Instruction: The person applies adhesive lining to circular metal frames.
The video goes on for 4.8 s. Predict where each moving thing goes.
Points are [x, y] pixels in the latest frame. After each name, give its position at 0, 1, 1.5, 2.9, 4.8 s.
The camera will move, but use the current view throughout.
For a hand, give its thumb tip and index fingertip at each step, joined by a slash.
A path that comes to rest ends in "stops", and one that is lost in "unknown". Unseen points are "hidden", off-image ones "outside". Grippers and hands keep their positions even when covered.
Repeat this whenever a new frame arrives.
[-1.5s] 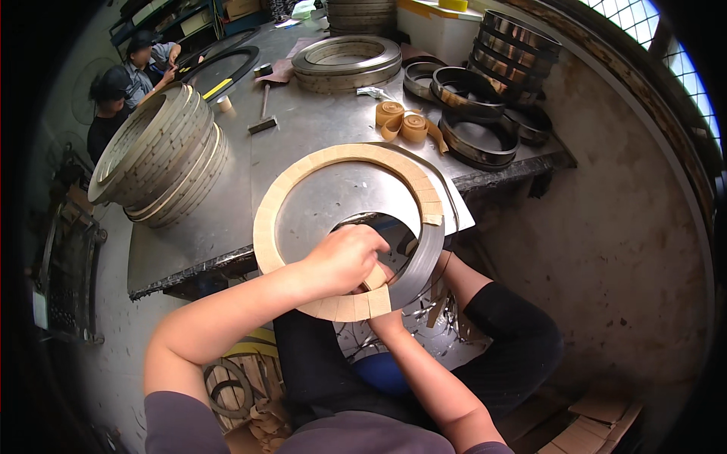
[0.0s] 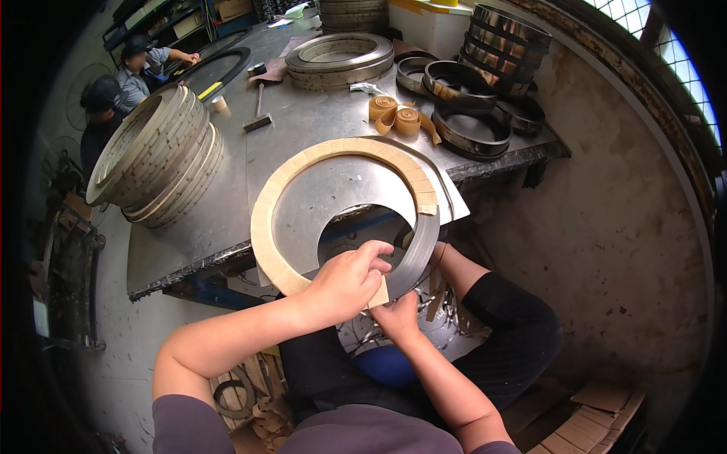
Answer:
roll of tan paper tape: [378, 291] [381, 259] [392, 288] [404, 245] [394, 255]
thin dark curved strip: [433, 168] [433, 168] [433, 168] [433, 168] [359, 131]
left hand: [371, 274]/[386, 250] [387, 262]/[386, 250] [367, 250]/[374, 245] [396, 222]/[401, 230] [412, 252]/[417, 266]
right hand: [365, 293]/[372, 277] [400, 280]/[424, 251] [384, 297]/[394, 278] [401, 260]/[408, 233] [367, 155]/[371, 138]

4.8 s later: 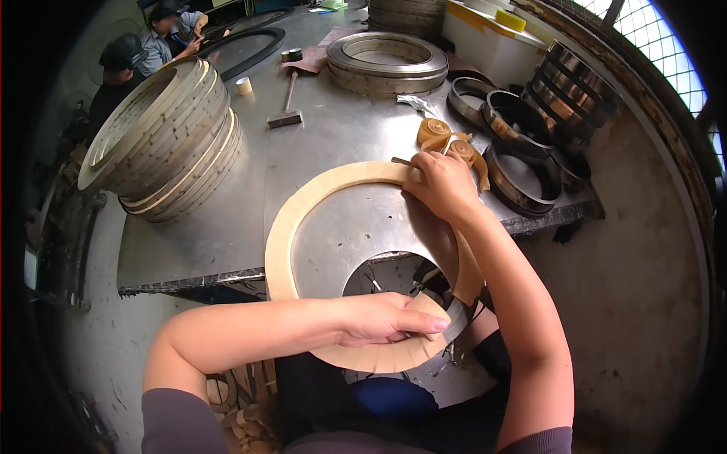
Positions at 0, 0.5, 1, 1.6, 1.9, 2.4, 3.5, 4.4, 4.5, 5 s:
roll of tan paper tape: [426, 314] [406, 323] [401, 315] [423, 354] [417, 305] [404, 307] [456, 334] [453, 315] [470, 320] [415, 279]
thin dark curved strip: [411, 165] [509, 284] hidden hidden hidden hidden hidden hidden hidden hidden
left hand: [449, 321]/[446, 327] [419, 352]/[406, 327] [409, 331]/[405, 311] [401, 287]/[403, 287] [432, 326]/[419, 295] [395, 293]/[404, 288] [417, 283]/[415, 275] [429, 287]/[427, 287] [429, 275]/[426, 279] [414, 273]/[420, 277]
right hand: [409, 186]/[416, 167] [454, 350]/[465, 334] [414, 351]/[402, 359] [408, 357]/[424, 339] [408, 315]/[430, 292] [409, 332]/[420, 315] [446, 340]/[458, 324] [444, 325]/[452, 305] [462, 330]/[472, 311] [464, 303]/[474, 285]

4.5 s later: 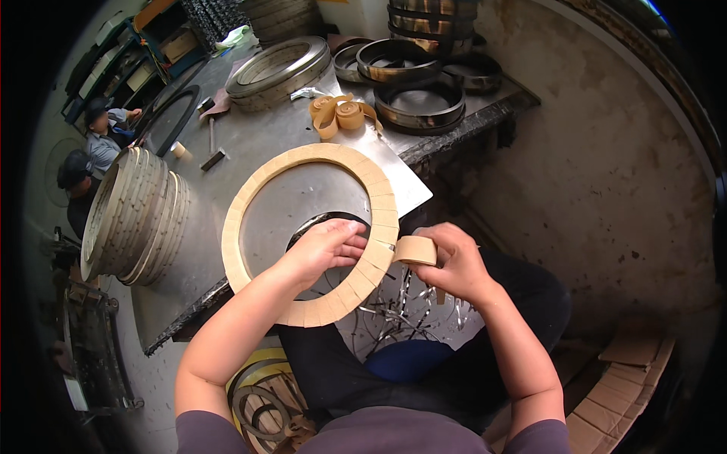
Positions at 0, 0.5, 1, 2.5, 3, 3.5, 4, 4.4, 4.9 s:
metal ring wrapped in tan paper tape: [310, 235] [309, 233] [306, 234] [115, 204] [132, 205] [129, 208] [119, 216] stops
roll of tan paper tape: [416, 251] [351, 235] [409, 246] [152, 130] [165, 129] [169, 138] [163, 145] [166, 144] hidden
left hand: [357, 225]/[366, 232] [344, 229]/[358, 232] [312, 205]/[307, 195] [86, 236]/[80, 238] [98, 235]/[93, 240] [108, 222]/[98, 215] [151, 159]/[139, 154] [155, 163]/[142, 145] [155, 162]/[149, 141]
right hand: [412, 264]/[413, 242] [403, 237]/[406, 217] [397, 263]/[387, 239] [136, 131]/[142, 135] [150, 135]/[153, 136] [154, 146]/[160, 147] [147, 153]/[156, 154] [152, 154]/[160, 155] [237, 128]/[240, 124]

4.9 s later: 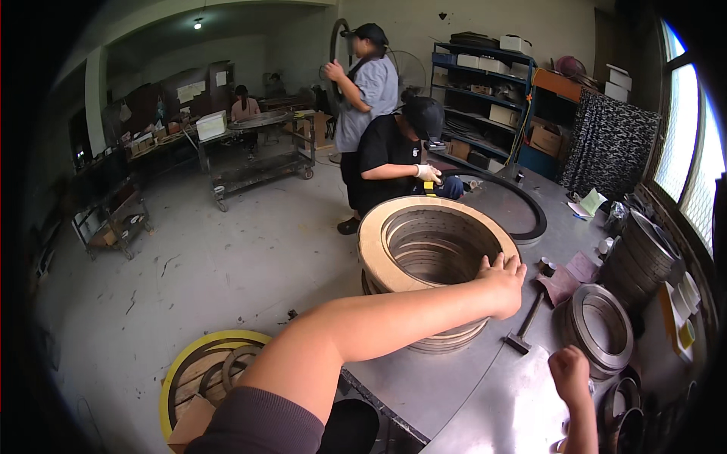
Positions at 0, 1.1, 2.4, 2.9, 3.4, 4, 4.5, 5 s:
left hand: [508, 294]/[520, 264] [319, 426]/[312, 402] unknown

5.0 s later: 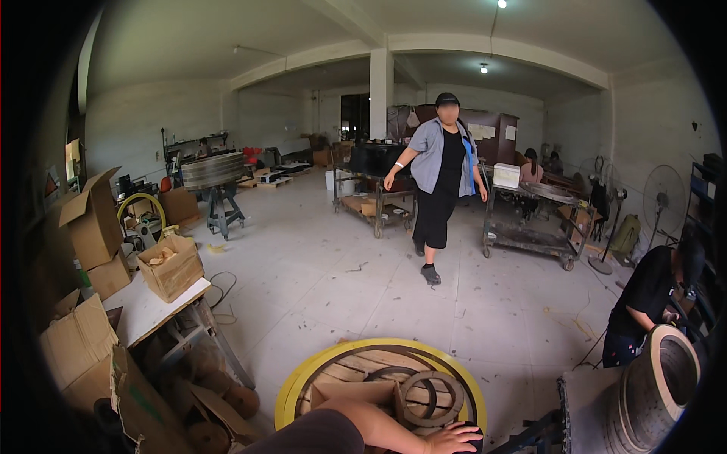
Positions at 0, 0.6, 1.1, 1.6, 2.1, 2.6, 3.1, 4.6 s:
left hand: outside/[472, 451] outside/[474, 452] outside/[472, 450] outside/[472, 451] outside/[470, 451] [448, 453]/[463, 447] [440, 447]/[454, 441] [441, 445]/[457, 434]

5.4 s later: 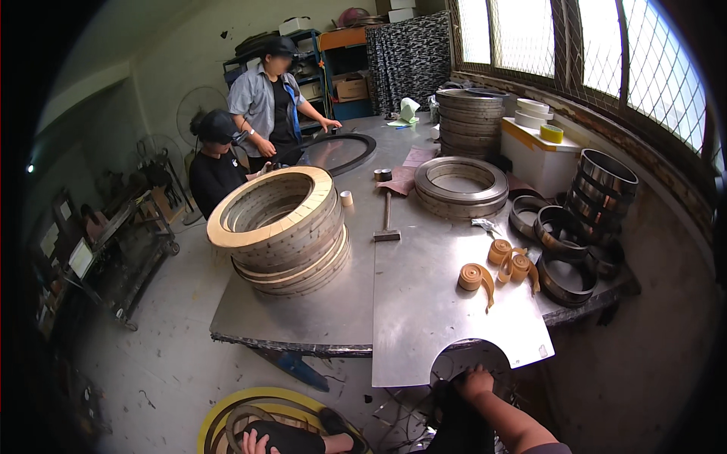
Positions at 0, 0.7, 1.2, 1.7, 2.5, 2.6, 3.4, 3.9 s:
right hand: [455, 381]/[470, 374] [453, 385]/[467, 374] [453, 381]/[467, 372] [455, 379]/[470, 370] [453, 383]/[466, 376] [453, 384]/[467, 375] [454, 379]/[464, 377] [465, 374]/[479, 362]

